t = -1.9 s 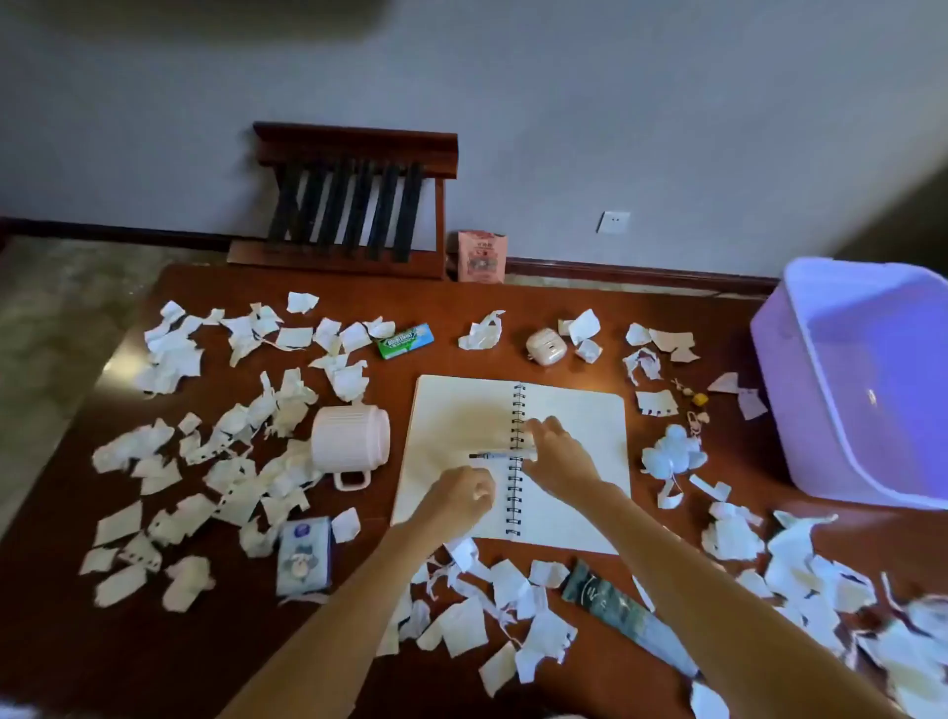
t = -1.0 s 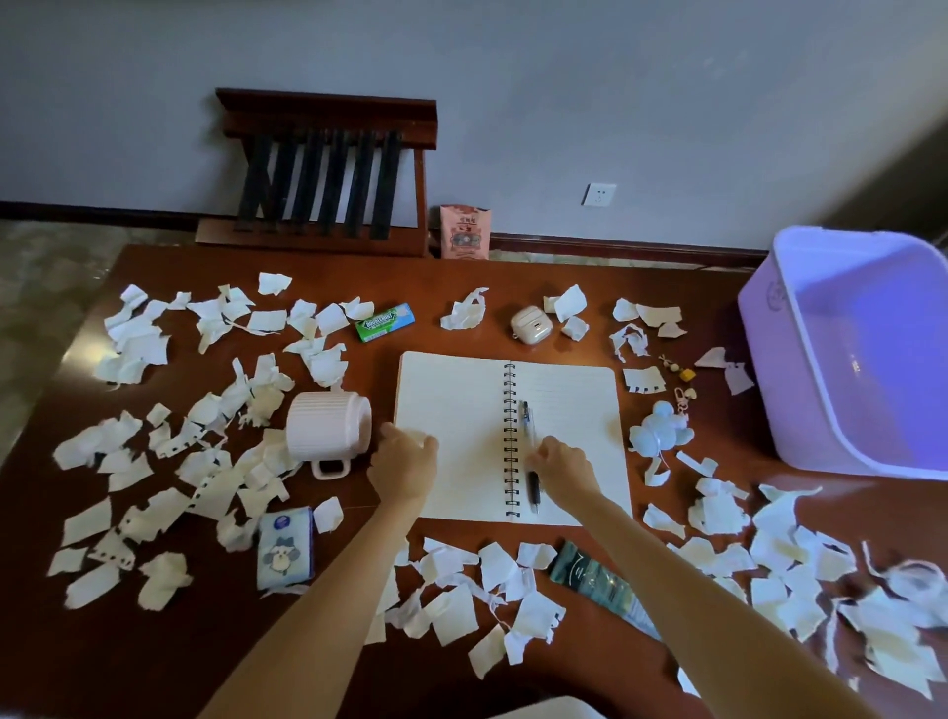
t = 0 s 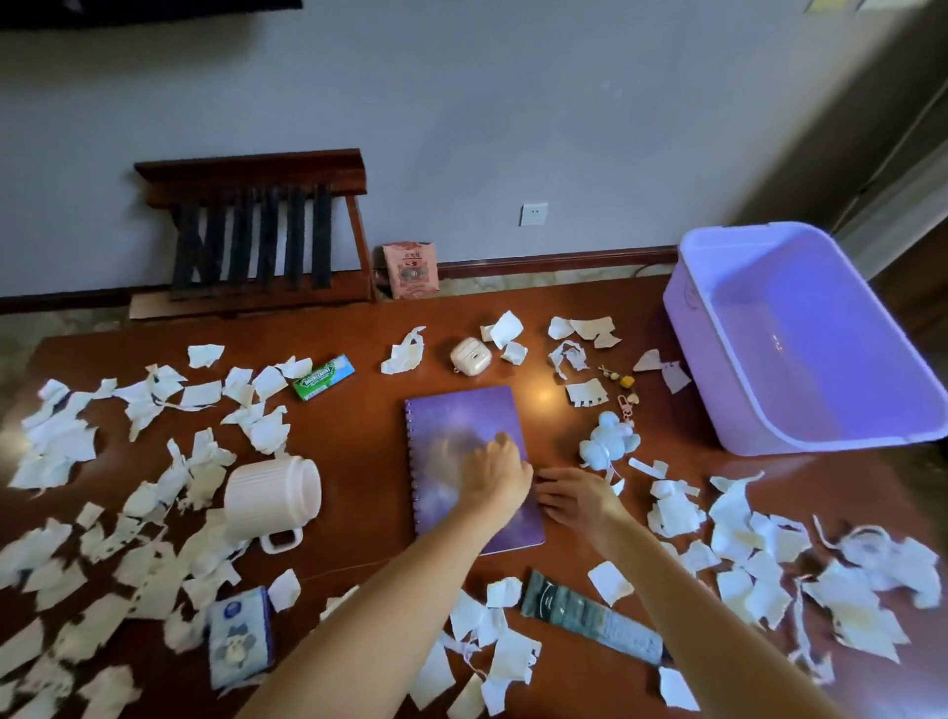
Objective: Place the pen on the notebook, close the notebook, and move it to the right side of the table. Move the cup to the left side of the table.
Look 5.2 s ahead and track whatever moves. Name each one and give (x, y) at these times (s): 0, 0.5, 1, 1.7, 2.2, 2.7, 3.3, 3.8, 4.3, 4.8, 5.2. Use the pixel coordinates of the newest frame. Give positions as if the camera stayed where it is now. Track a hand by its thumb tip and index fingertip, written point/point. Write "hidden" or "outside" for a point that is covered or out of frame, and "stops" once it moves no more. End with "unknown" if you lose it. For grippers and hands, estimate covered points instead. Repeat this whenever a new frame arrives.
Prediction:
purple spiral notebook: (472, 468) (460, 475) (456, 478) (866, 639) outside (906, 553) (823, 540) (841, 537) stops
pale pink ribbed mug: (273, 497) (273, 497) (273, 497) (273, 497) (273, 497) (273, 497) (273, 497) (273, 497) (280, 489) (292, 484) (321, 477)
bunch of white paper scraps: (778, 563) (778, 563) (778, 563) (778, 563) (799, 567) (739, 553) (678, 542) (702, 525) stops
left hand: (516, 455)/(499, 443) (443, 479)/(431, 477) (434, 502)/(433, 497) (881, 667)/(836, 635) outside (863, 553)/(830, 538) (793, 547)/(765, 519) (585, 517)/(584, 500) (256, 573)/(268, 562) (267, 544)/(267, 521) (250, 506)/(247, 496)
right hand: (561, 486)/(536, 481) (515, 501)/(521, 465) (509, 486)/(504, 475) outside outside outside (910, 550)/(918, 530) (654, 507)/(634, 489) (308, 541)/(306, 491) (282, 532)/(283, 460) (299, 556)/(316, 461)

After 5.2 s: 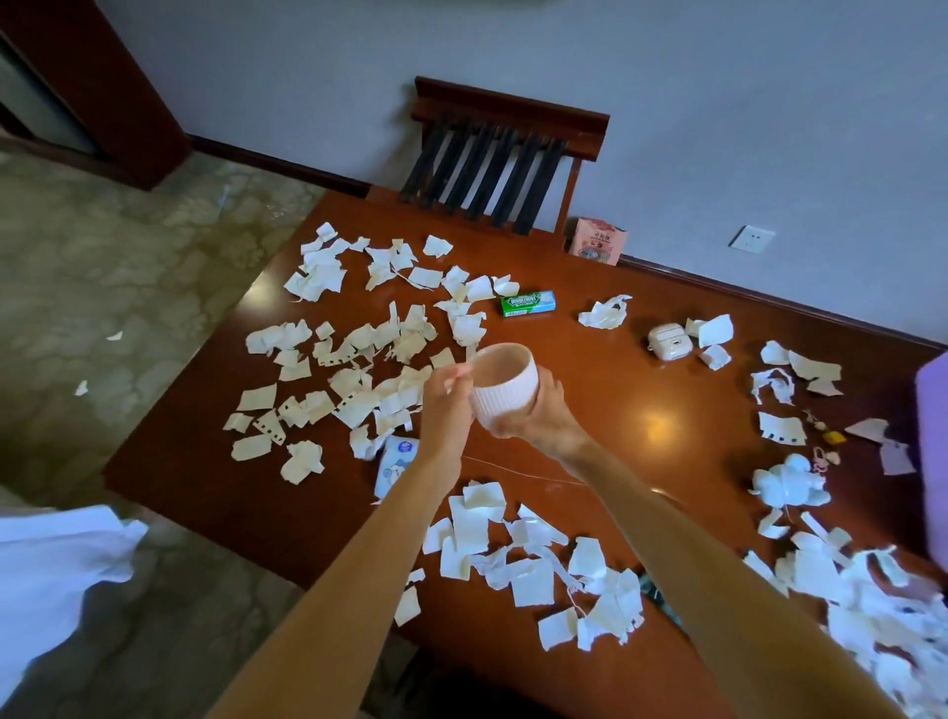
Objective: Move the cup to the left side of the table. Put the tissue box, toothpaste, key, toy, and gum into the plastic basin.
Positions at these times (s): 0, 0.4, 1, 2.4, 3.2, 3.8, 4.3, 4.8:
pale pink ribbed mug: (502, 383) (392, 371) (209, 346) (240, 333) (240, 333) (240, 333) hidden hidden
blue tissue pack: (396, 467) (396, 467) (396, 467) (396, 467) (465, 432) (584, 486) (922, 428) outside
dark green toothpaste tube: (661, 599) (661, 599) (661, 599) (661, 599) (661, 599) (700, 578) outside outside
left hand: (472, 371)/(468, 363) (357, 336)/(359, 332) (156, 302)/(166, 302) (321, 371)/(329, 369) (468, 443)/(454, 421) (598, 478)/(575, 455) (927, 414)/(888, 386) outside
right hand: (484, 430)/(517, 364) (368, 417)/(393, 341) (159, 370)/(208, 322) (403, 416)/(410, 394) (600, 561)/(601, 538) (682, 599)/(733, 579) outside outside

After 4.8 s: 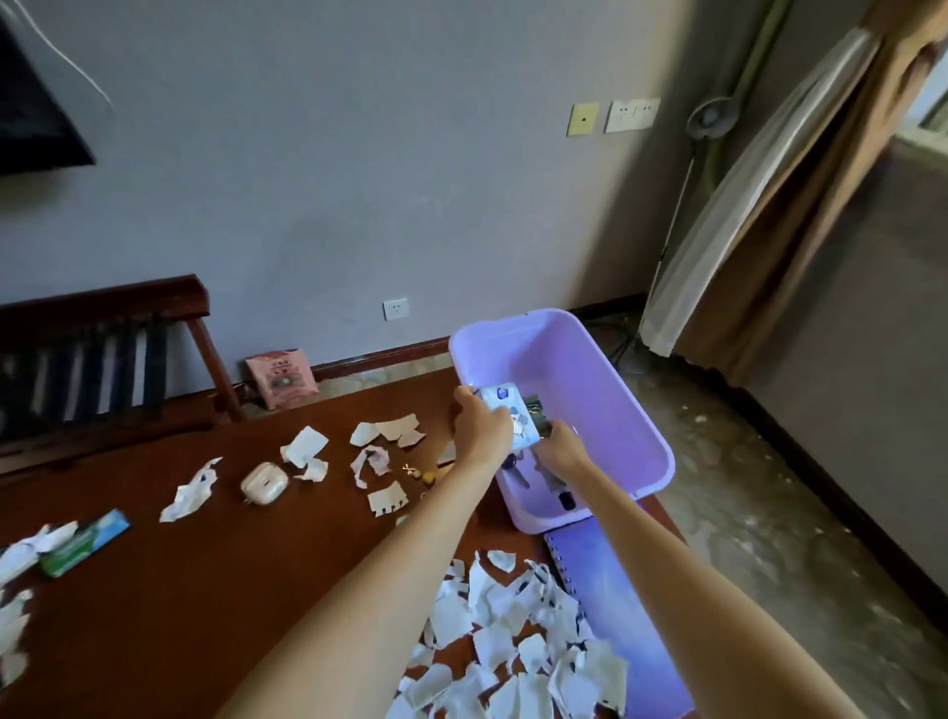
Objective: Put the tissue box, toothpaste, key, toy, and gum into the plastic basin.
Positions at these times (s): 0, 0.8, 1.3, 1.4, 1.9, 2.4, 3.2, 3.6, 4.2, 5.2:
blue tissue pack: (508, 417) (513, 405) (524, 398) (532, 403) (561, 485) (552, 489) stops
dark green toothpaste tube: (548, 452) (519, 490) (517, 485) (517, 485) (516, 486) (513, 489) (517, 494) (517, 494) (516, 484) (521, 477)
key with black fob: (512, 465) (512, 465) (512, 465) (512, 465) (512, 465) (512, 465) (512, 465) (531, 439) (534, 438) hidden
left hand: (492, 410)/(479, 395) (497, 401)/(481, 391) (506, 396)/(500, 386) (514, 400)/(508, 390) (504, 413)/(512, 419) (507, 423)/(495, 418) (509, 433)/(497, 420) (507, 429)/(497, 419) (500, 419)/(496, 421) (442, 386)/(459, 375)
right hand: (536, 445)/(529, 448) (508, 469)/(518, 470) (537, 445)/(532, 439) (552, 426)/(543, 417) (560, 475)/(546, 458) (525, 439)/(514, 421) (551, 425)/(547, 425) (544, 412)/(544, 410) (529, 404)/(534, 402) (508, 398)/(494, 381)

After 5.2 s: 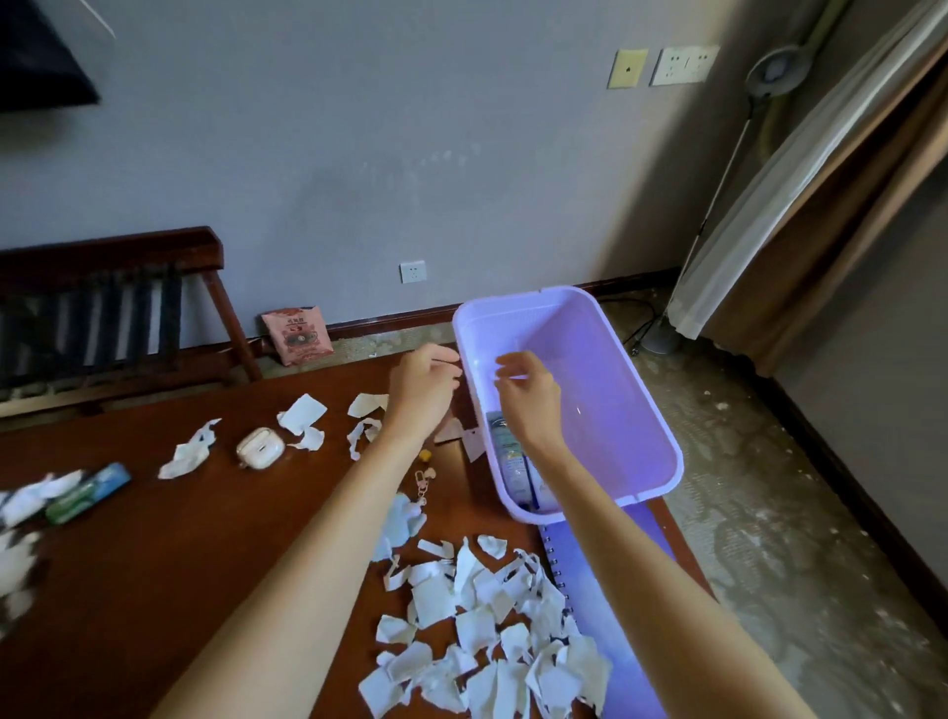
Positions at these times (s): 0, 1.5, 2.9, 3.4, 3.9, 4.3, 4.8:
light blue plush toy keychain: (400, 522) (158, 493) (507, 372) (532, 395) (558, 377) (571, 404) (575, 426)
cream earbud case: (261, 448) (251, 450) (576, 441) (588, 475) stops
left hand: (438, 367)/(458, 356) (184, 474)/(174, 453) (530, 360)/(512, 359) (546, 388)/(534, 384) (568, 371)/(566, 364) (571, 397)/(569, 396) (552, 409)/(544, 407)
right hand: (509, 384)/(496, 364) (265, 458)/(237, 429) (579, 457)/(577, 425) (590, 477)/(587, 469) (585, 412)/(567, 408) (593, 432)/(585, 430) (602, 424)/(588, 429)

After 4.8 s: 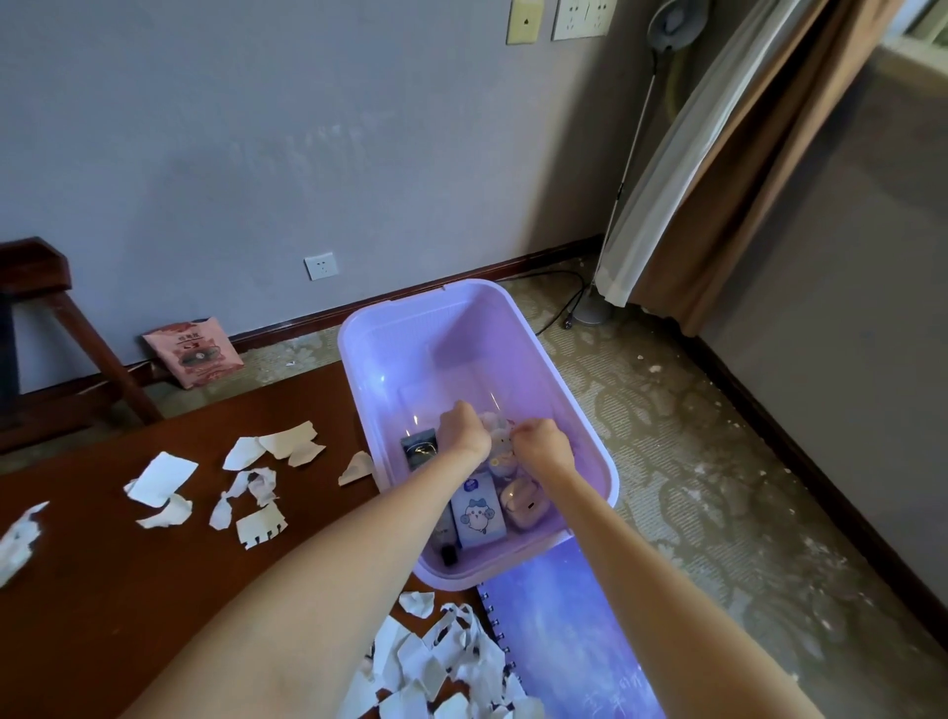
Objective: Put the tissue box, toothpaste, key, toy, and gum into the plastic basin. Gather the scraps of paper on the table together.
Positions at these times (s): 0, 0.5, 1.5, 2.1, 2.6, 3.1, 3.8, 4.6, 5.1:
green and blue gum pack: hidden hidden outside outside (256, 430) (513, 414) (512, 437) (511, 466) (511, 466)
left hand: (471, 426)/(464, 422) (435, 377)/(452, 385) outside outside (195, 433)/(209, 414) (454, 428)/(457, 418) (448, 469)/(466, 471) outside outside
right hand: (527, 437)/(514, 442) (510, 425)/(491, 405) outside outside (272, 457)/(273, 416) (500, 402)/(508, 385) (513, 441)/(510, 418) outside outside

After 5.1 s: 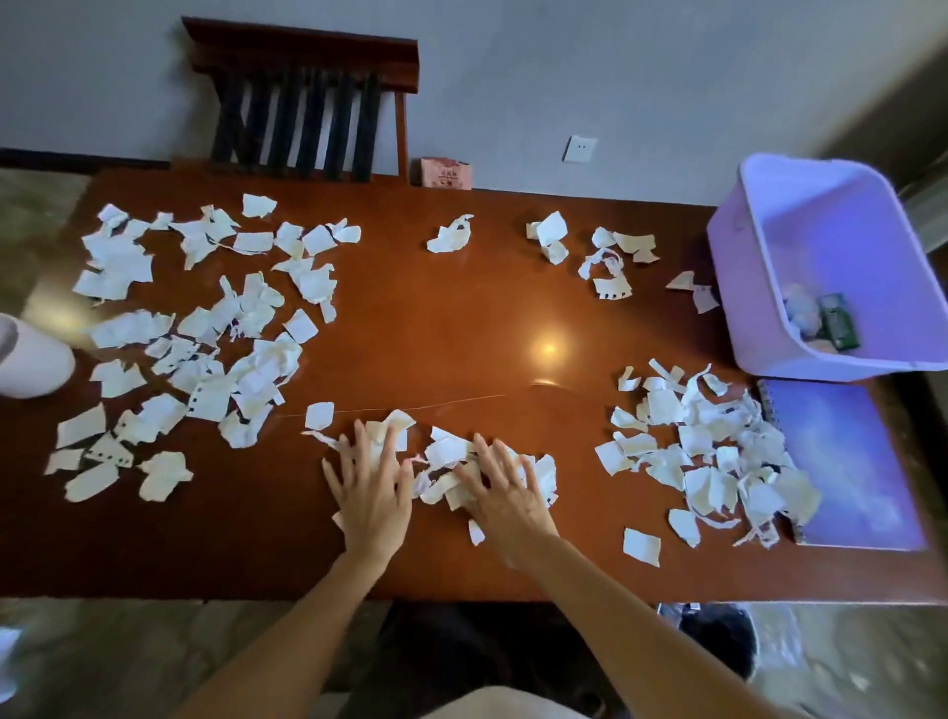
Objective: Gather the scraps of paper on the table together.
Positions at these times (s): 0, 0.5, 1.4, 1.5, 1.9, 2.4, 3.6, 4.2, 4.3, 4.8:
bunch of white paper scraps: (437, 471) (565, 433) (597, 420) (597, 420) (597, 420) (597, 420) hidden hidden hidden hidden
bunch of white paper scraps: (170, 422) (170, 422) (170, 422) (170, 422) (170, 422) (270, 389) (506, 409) stops
bunch of white paper scraps: (193, 329) (193, 329) (193, 329) (193, 329) (193, 329) (193, 329) (182, 317) (330, 330) (371, 344) (405, 361)
left hand: (408, 460)/(392, 430) (539, 418)/(545, 400) (345, 463)/(326, 427) (282, 464)/(259, 432) (104, 453)/(55, 432) (231, 408)/(230, 388) (154, 339)/(140, 320) (319, 319)/(330, 313) (362, 333)/(373, 332) (283, 304)/(278, 281)
right hand: (489, 510)/(457, 452) (599, 471)/(593, 439) (463, 477)/(448, 463) (411, 457)/(394, 426) (206, 446)/(190, 380) (283, 415)/(264, 375) (197, 333)/(183, 292) (361, 380)/(355, 332) (393, 395)/(391, 347) (340, 310)/(336, 297)

